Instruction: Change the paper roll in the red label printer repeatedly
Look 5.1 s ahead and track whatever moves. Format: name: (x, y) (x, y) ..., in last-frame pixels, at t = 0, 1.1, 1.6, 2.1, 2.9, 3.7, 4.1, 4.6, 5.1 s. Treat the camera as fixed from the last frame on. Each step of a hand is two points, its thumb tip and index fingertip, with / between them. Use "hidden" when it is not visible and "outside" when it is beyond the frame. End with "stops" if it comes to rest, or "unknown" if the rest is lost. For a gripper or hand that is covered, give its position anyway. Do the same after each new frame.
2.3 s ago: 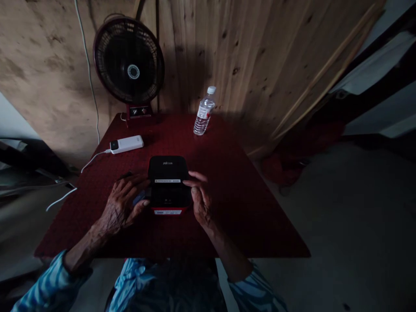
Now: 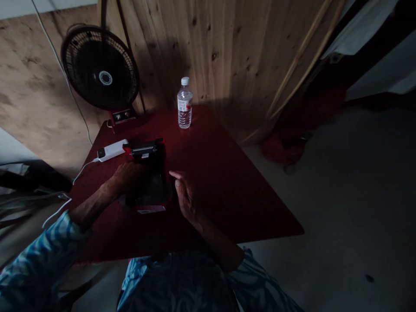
dark paper roll with white core: hidden (216, 169) (216, 178) stops
slimmer dark paper roll with white core: (113, 186) (113, 186) (115, 186) (110, 181) (131, 186) hidden hidden hidden hidden
left hand: (140, 172)/(153, 171) (103, 172)/(106, 162) (114, 185)/(115, 182) (104, 182)/(113, 178) (126, 198)/(136, 185) (152, 173)/(157, 175) (139, 195)/(142, 178) (142, 203)/(149, 201) (142, 213)/(153, 204)
right hand: (178, 180)/(167, 174) (207, 172)/(213, 160) (211, 178)/(216, 167) (222, 173)/(223, 165) (219, 174)/(218, 169) (217, 176)/(214, 169) (226, 171)/(223, 165) (209, 171)/(204, 162) (166, 148)/(160, 151)

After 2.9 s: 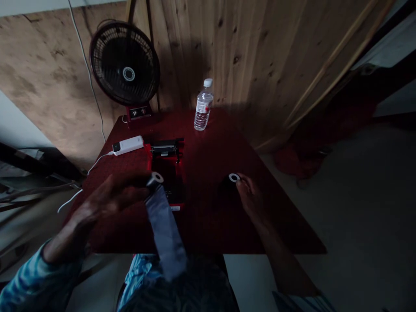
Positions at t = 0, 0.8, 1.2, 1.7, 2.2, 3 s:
left hand: (148, 193)/(156, 181) (167, 172)/(172, 174) (157, 192)/(160, 176) (159, 200)/(166, 199) (159, 210)/(170, 203) (145, 192)/(153, 180)
right hand: (237, 180)/(234, 175) (234, 182)/(230, 174) (245, 177)/(240, 171) (231, 175)/(224, 166) (187, 148)/(178, 150) (192, 177)/(182, 175)

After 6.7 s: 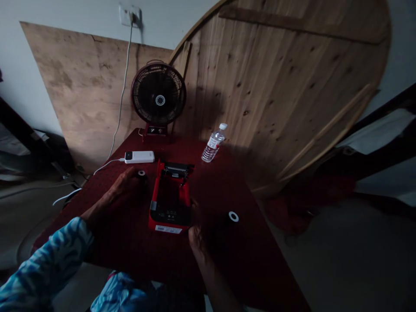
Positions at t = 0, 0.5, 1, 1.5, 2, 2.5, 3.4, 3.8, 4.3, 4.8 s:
dark paper roll with white core: (231, 222) (231, 222) (229, 222) (198, 223) (164, 244) (169, 195) hidden hidden hidden hidden
left hand: (139, 179)/(141, 173) (137, 180)/(136, 166) unknown

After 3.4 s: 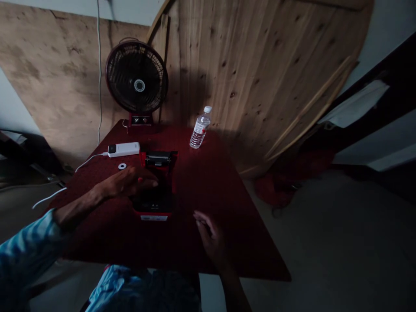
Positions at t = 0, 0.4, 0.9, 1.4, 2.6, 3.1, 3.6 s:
left hand: (154, 188)/(157, 186) (154, 195)/(156, 197) (153, 208)/(156, 210) (151, 216)/(159, 209) (144, 212)/(144, 190) (140, 192)/(140, 181) (140, 193)/(142, 178)
right hand: (199, 221)/(194, 214) (199, 221)/(193, 214) (192, 201)/(190, 191) (190, 167)/(179, 166) (185, 194)/(175, 186) (187, 189)/(182, 182) (180, 190)/(174, 185)

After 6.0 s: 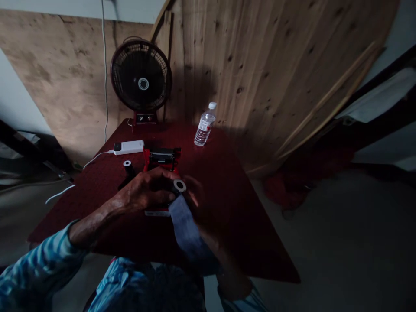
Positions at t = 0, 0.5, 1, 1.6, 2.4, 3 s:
dark paper roll with white core: (177, 189) (208, 186) (221, 186) stops
slimmer dark paper roll with white core: (129, 168) (129, 168) (127, 170) (140, 177) hidden hidden
left hand: (174, 196)/(177, 183) (146, 173)/(156, 170) (131, 173)/(130, 167) (136, 181)/(143, 172) unknown
right hand: (183, 190)/(183, 179) (205, 193)/(214, 178) (217, 186)/(223, 178) (233, 187)/(243, 178) (231, 185)/(234, 179) (244, 185)/(249, 181)

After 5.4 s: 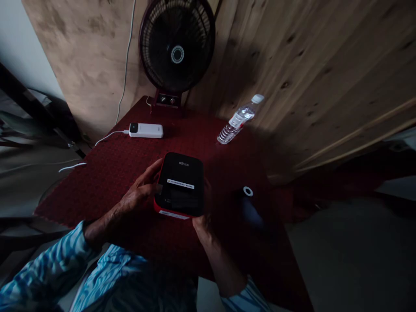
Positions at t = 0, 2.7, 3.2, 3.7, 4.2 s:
left hand: (162, 189)/(166, 159) (182, 179)/(191, 176) (142, 163)/(140, 158) (129, 154)/(129, 144) (122, 151)/(121, 140)

